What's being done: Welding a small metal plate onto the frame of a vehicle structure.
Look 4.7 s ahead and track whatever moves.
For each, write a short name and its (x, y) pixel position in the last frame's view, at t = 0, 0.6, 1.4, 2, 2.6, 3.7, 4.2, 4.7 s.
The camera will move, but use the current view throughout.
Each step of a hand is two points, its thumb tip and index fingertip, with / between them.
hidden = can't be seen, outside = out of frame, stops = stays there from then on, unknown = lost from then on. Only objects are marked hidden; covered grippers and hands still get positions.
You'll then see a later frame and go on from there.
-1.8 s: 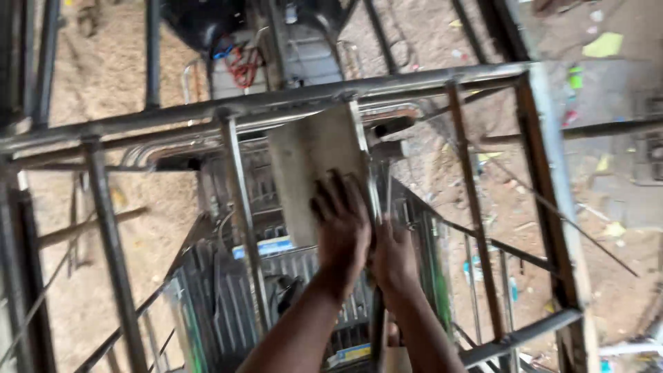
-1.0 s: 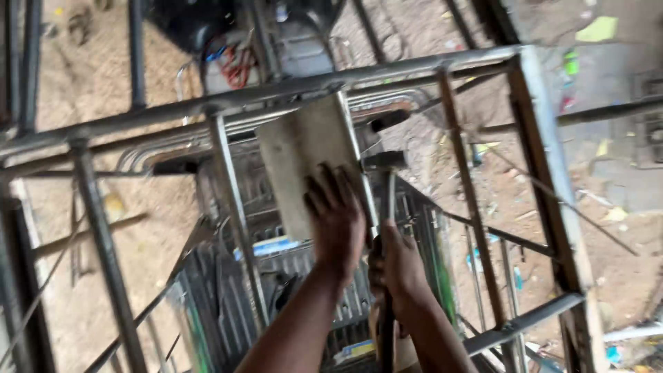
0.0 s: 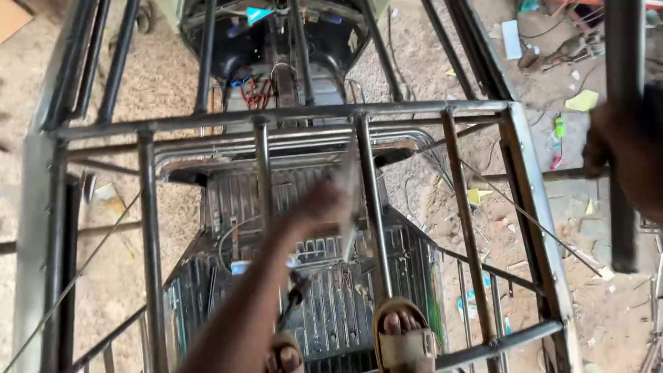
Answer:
metal plate with bent edges: (350, 199) (235, 131) (182, 118) (235, 126) (319, 166) (327, 177) (327, 183) (332, 180)
metal-handled hammer: (624, 109) (433, 227) (451, 248) stops
welding electrode holder with cable: (296, 293) (296, 293) (296, 293) (336, 288) (591, 240) (565, 220) (531, 160) (499, 104)
left hand: (347, 208)/(338, 184) (197, 180)/(205, 168) (145, 182)/(164, 159) (236, 219)/(223, 196) (319, 219)/(309, 212) (324, 229)/(317, 223) (323, 228)/(319, 228) (326, 228)/(324, 229)
right hand: (602, 104)/(593, 138) (413, 239)/(406, 225) (443, 245)/(444, 240) (328, 291)/(325, 297) (601, 226)/(545, 229) (585, 231)/(532, 219) unknown

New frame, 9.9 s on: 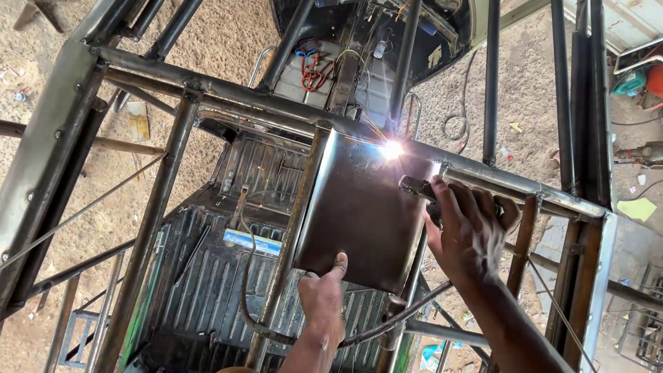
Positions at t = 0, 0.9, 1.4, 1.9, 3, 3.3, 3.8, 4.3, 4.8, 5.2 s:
welding electrode holder with cable: (439, 199) (442, 199) (438, 199) (439, 197) (439, 197) (438, 196) (479, 195) (593, 346) outside outside
left hand: (342, 259)/(335, 279) (342, 254)/(339, 257) (343, 257)/(339, 279) (342, 255)/(335, 278) (344, 255)/(342, 266) (345, 256)/(337, 283) (344, 256)/(339, 268) (376, 304)/(367, 322) (377, 350)/(363, 350) (323, 237)/(307, 240)
right hand: (425, 215)/(435, 184) (429, 217)/(449, 181) (423, 213)/(436, 180) (428, 212)/(438, 195) (424, 213)/(441, 178) (422, 211)/(437, 178) (450, 206)/(476, 185) (639, 344)/(584, 320) outside/(527, 348) outside

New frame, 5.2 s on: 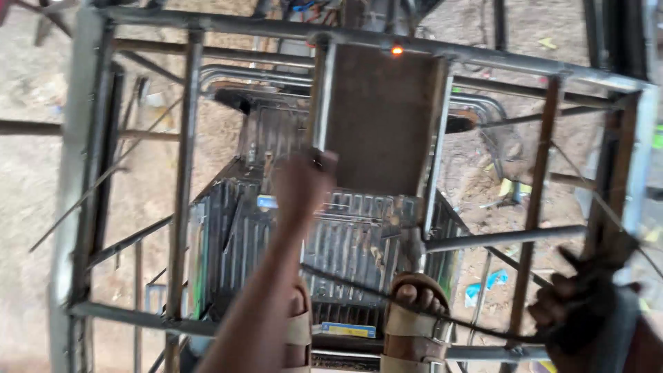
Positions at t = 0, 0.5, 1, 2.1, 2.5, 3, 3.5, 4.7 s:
metal-handled hammer: (489, 239) (489, 239) (474, 260) (475, 285) (532, 257) (296, 254) (291, 243) (534, 28)
welding electrode holder with cable: (590, 300) (440, 303) hidden hidden hidden hidden hidden hidden
left hand: (328, 164)/(314, 173) (313, 140)/(300, 136) (318, 140)/(296, 134) (321, 143)/(297, 132) (324, 131)/(298, 119) (338, 128)/(305, 109) (337, 123)/(302, 104) (342, 123)/(299, 100)
right hand: (640, 284)/(564, 263) (440, 288)/(437, 312) (417, 255)/(415, 235) (425, 228)/(419, 193) (498, 231)/(487, 228) (325, 208)/(311, 224) (304, 214)/(283, 233) outside/(479, 43)

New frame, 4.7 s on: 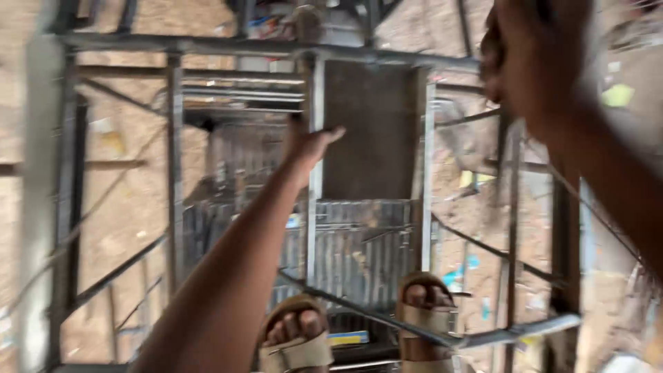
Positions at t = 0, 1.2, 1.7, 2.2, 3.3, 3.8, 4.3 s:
metal-handled hammer: (539, 31) (470, 226) stops
welding electrode holder with cable: hidden hidden (447, 291) (494, 307) (431, 233) (425, 239) (423, 237)
left hand: (343, 130)/(296, 110) (334, 133)/(274, 105) (335, 133)/(278, 108) (329, 135)/(263, 109) (330, 139)/(282, 119) stops
right hand: (501, 6)/(489, 47) (451, 239)/(455, 222) (440, 256)/(422, 287) (506, 280)/(477, 289) (426, 249)/(437, 225) (421, 253)/(429, 221) (418, 253)/(425, 220)

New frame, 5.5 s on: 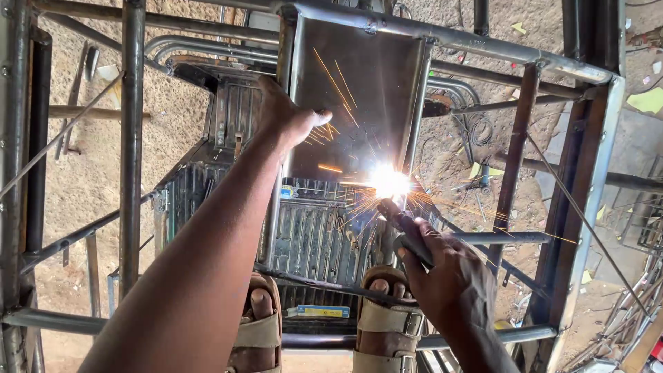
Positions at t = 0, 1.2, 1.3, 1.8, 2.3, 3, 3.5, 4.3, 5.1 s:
welding electrode holder with cable: (411, 235) (332, 206) (326, 205) (317, 208) (318, 206) (319, 208) (317, 208) (323, 210) (441, 287)
left hand: (327, 114)/(275, 84) (313, 114)/(255, 67) (310, 115)/(250, 66) (313, 114)/(250, 68) (304, 121)/(273, 84) (308, 122)/(271, 87) (322, 109)/(256, 78) (314, 120)/(269, 92) (331, 97)/(287, 84)
right hand: (403, 253)/(423, 226) (308, 220)/(322, 219) (302, 222)/(317, 219) (297, 226)/(309, 219) (298, 224)/(309, 212) (296, 226)/(311, 219) (297, 225)/(307, 217) (299, 224)/(313, 218) (438, 273)/(438, 292)

